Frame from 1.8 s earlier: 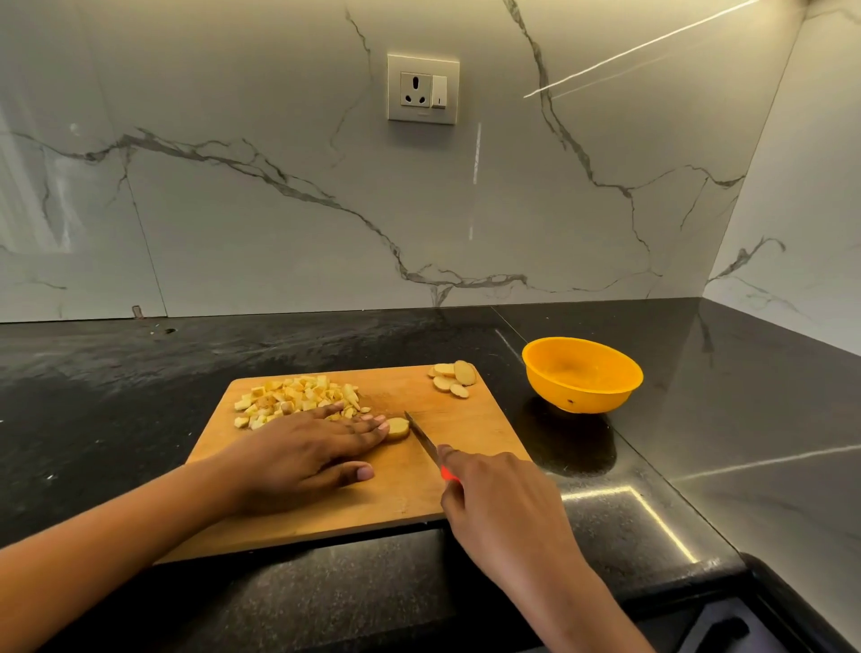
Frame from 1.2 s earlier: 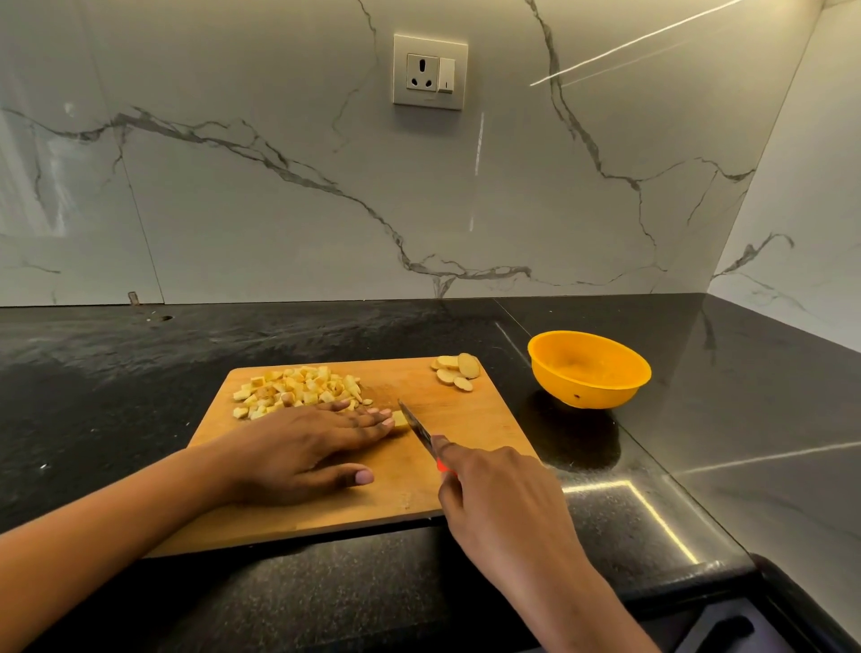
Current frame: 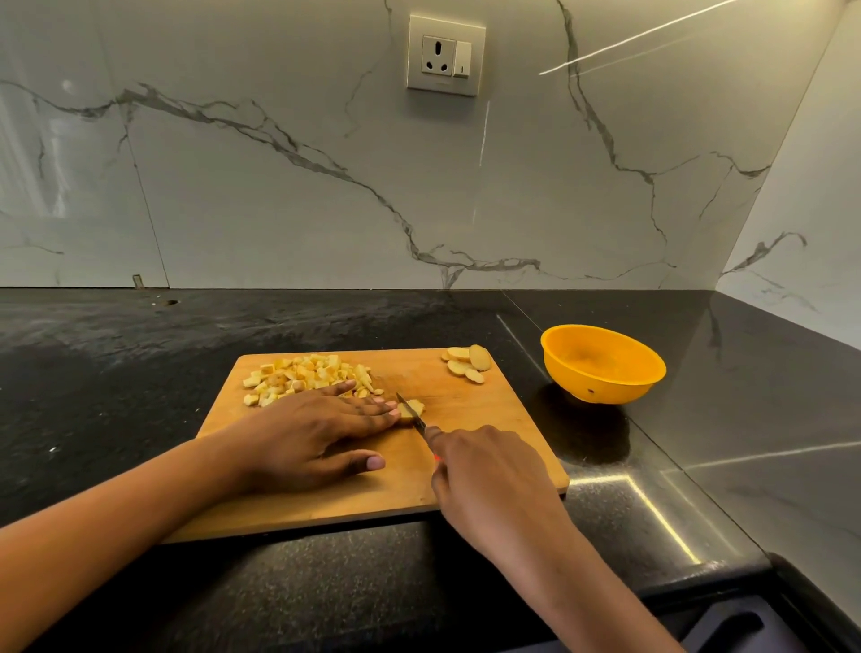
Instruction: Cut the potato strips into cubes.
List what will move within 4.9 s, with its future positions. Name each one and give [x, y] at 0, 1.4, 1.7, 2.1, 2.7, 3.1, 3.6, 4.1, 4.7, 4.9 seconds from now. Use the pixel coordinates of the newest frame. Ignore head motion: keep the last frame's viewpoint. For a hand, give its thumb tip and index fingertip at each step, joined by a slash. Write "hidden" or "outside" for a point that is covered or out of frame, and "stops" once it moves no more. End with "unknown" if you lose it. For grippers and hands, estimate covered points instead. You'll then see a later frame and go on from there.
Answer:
small knife with red handle: [429, 436] [457, 446] [446, 434] [485, 392] [460, 357] [464, 358] [500, 331] [526, 317] [512, 331] [506, 337]
potato slice cut into strips: [410, 409] [407, 411] [407, 411] [407, 411] [354, 383] hidden hidden hidden hidden hidden
thick round potato slice: [479, 357] [479, 357] [479, 357] [479, 357] [479, 357] [479, 357] [479, 357] [479, 358] [418, 411] [406, 415]
left hand: [383, 455]/[413, 404] [377, 442]/[399, 403] [411, 440]/[435, 390] [388, 409]/[397, 377] [354, 370]/[373, 359] [390, 406]/[404, 393] [381, 369]/[391, 347] [482, 358]/[477, 342] [415, 409]/[418, 402] [377, 410]/[414, 394]
right hand: [428, 441]/[416, 394] [458, 446]/[443, 382] [458, 434]/[444, 380] [500, 394]/[491, 351] [470, 371]/[477, 343] [475, 372]/[483, 345] [503, 349]/[512, 329] [529, 336]/[532, 320] [516, 350]/[518, 333] [512, 355]/[514, 337]

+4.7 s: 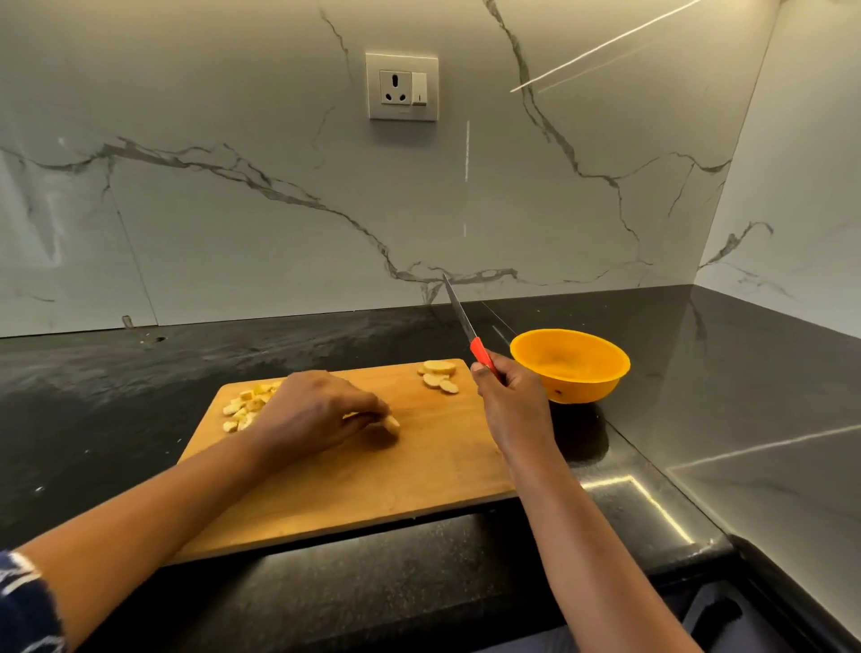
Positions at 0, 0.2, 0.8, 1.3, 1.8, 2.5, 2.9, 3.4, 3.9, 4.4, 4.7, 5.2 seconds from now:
small knife with red handle: [475, 341] [470, 347] [425, 428] [439, 453] [421, 446] [434, 471] [422, 452] [411, 448] [397, 443] [431, 484] [476, 428] [470, 417]
left hand: [385, 423]/[390, 416] [351, 427]/[386, 408] [360, 457]/[395, 425] [358, 459]/[393, 427] [352, 456]/[388, 427] [352, 454]/[389, 427] [355, 454]/[386, 427] [355, 456]/[388, 424] [355, 457]/[386, 425] [355, 457]/[386, 428] [367, 430]/[390, 407] [382, 426]/[401, 418]
right hand: [478, 358]/[482, 341] [475, 363]/[479, 346] [429, 428]/[419, 384] [441, 447]/[428, 396] [424, 440]/[413, 384] [438, 481]/[417, 417] [423, 449]/[411, 393] [414, 447]/[399, 390] [406, 466]/[385, 407] [433, 492]/[414, 427] [480, 427]/[460, 373] [473, 412]/[466, 367]

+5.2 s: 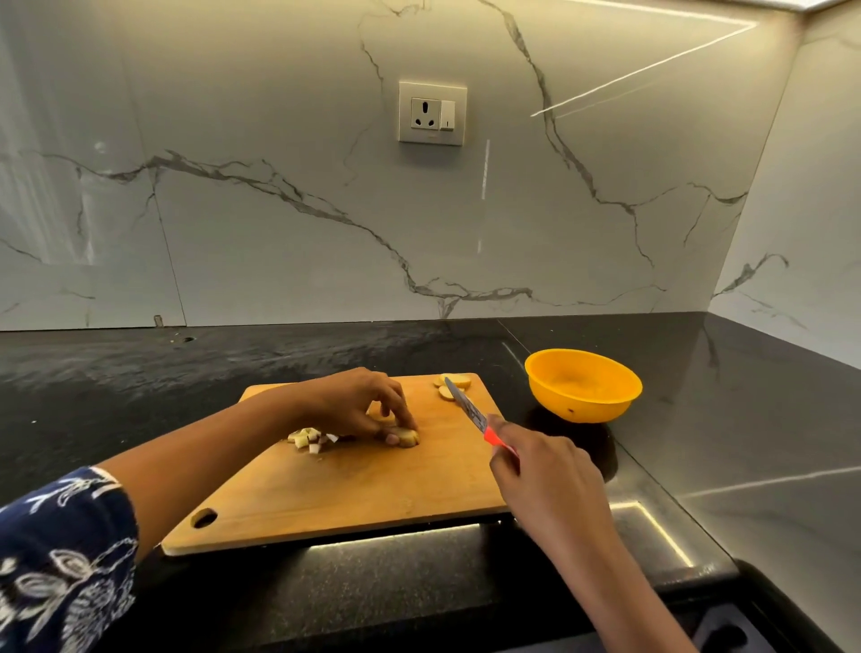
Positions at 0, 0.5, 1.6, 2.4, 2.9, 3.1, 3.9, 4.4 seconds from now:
small knife with red handle: [487, 429] [478, 469] [437, 459] [415, 444] [428, 454] [417, 458] [431, 463] [455, 416]
left hand: [400, 434]/[418, 427] [419, 434]/[412, 411] [392, 463]/[410, 405] [371, 466]/[406, 426] [363, 463]/[402, 425] [364, 462]/[401, 427] [361, 458]/[392, 434] [408, 438]/[422, 409]
right hand: [490, 425]/[485, 381] [475, 456]/[469, 407] [436, 465]/[435, 406] [416, 468]/[411, 410] [426, 465]/[424, 406] [412, 469]/[410, 411] [429, 465]/[418, 405] [456, 417]/[449, 372]

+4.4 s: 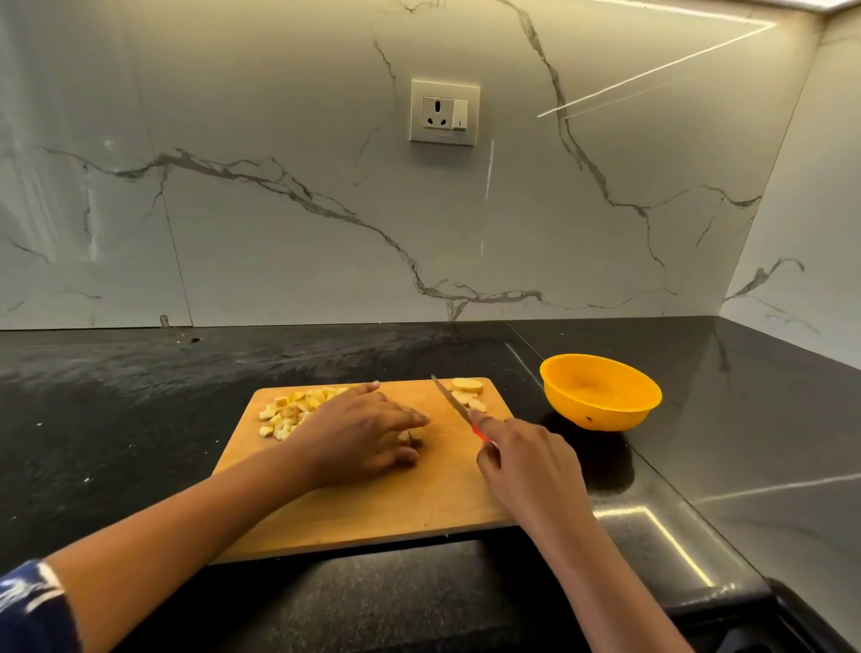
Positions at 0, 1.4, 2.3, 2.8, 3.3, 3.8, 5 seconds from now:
small knife with red handle: [472, 424] [495, 421] [489, 420] [524, 406] [524, 410] [519, 411] [432, 463]
large oval potato slice: [467, 385] [467, 385] [467, 385] [467, 385] [475, 379] [413, 446] [415, 453]
left hand: [424, 446]/[436, 415] [409, 400]/[414, 386] [331, 401]/[348, 390] [456, 385]/[459, 361] [479, 385]/[475, 374] [400, 458]/[442, 445] [381, 493]/[415, 456]
right hand: [472, 425]/[465, 378] [501, 430]/[494, 385] [495, 429]/[489, 385] [531, 416]/[534, 376] [530, 414]/[532, 374] [522, 417]/[529, 381] [434, 476]/[422, 423]

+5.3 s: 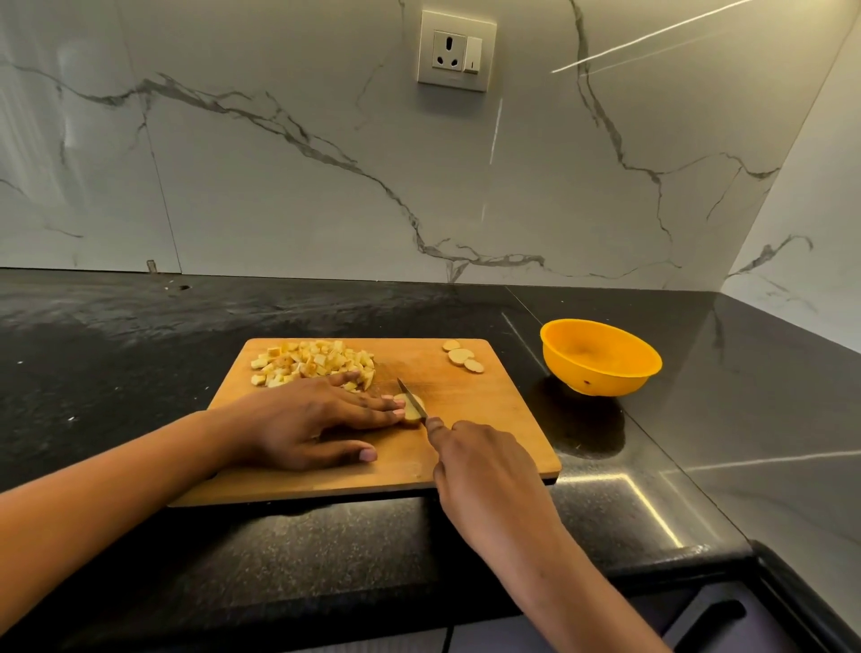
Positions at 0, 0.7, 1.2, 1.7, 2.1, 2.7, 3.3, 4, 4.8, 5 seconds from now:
small knife with red handle: [428, 420] [437, 438] [429, 433] [415, 425] [453, 481] [486, 397] [478, 424] [455, 416] [450, 412] [439, 413]
large oval potato slice: [409, 408] [408, 409] [407, 408] [407, 408] [408, 410] [408, 408] [411, 389] stops
left hand: [375, 446]/[410, 412] [373, 437]/[403, 406] [374, 438]/[403, 407] [372, 442]/[404, 409] [373, 438]/[403, 409] [400, 411]/[429, 394] [421, 394]/[413, 353] [406, 406]/[424, 382] [397, 409]/[420, 379] [394, 420]/[420, 389]
right hand: [432, 436]/[420, 380] [442, 437]/[430, 383] [430, 436]/[418, 379] [418, 449]/[407, 389] [455, 476]/[431, 415] [486, 388]/[477, 345] [468, 415]/[463, 370] [452, 414]/[441, 365] [447, 413]/[438, 362] [439, 420]/[428, 370]

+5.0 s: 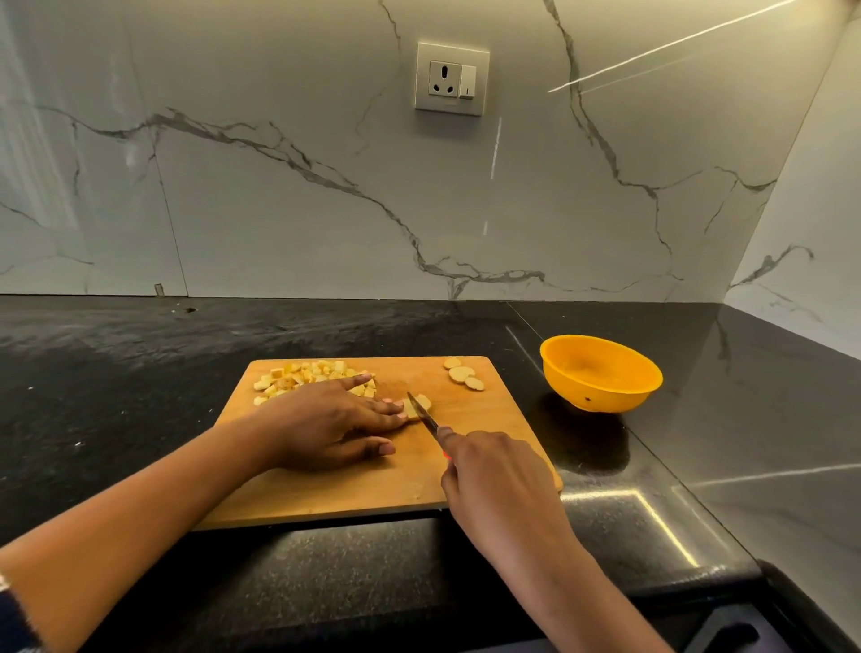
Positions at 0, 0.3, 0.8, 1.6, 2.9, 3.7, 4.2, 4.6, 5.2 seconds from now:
small knife with red handle: [439, 434] [429, 429] [440, 439] [472, 431] [480, 368] [499, 360] [497, 366] [472, 416] [452, 446]
large oval potato slice: [414, 407] [413, 407] [410, 407] [410, 409] [363, 404] [360, 406] hidden hidden hidden
small thin potato slice: [452, 362] [452, 362] [452, 362] [452, 362] [452, 362] [453, 360] [417, 420] stops
left hand: [394, 441]/[421, 409] [394, 445]/[417, 416] [386, 445]/[411, 404] [391, 430]/[401, 422] [382, 384]/[372, 377] [453, 363]/[457, 354] [419, 405]/[425, 402] [402, 433]/[406, 423] [409, 433]/[419, 431]
right hand: [439, 441]/[427, 390] [433, 453]/[421, 397] [440, 437]/[427, 385] [465, 424]/[453, 369] [481, 368]/[484, 336] [500, 360]/[506, 327] [495, 367]/[499, 336] [472, 419]/[471, 374] [444, 442]/[434, 396]

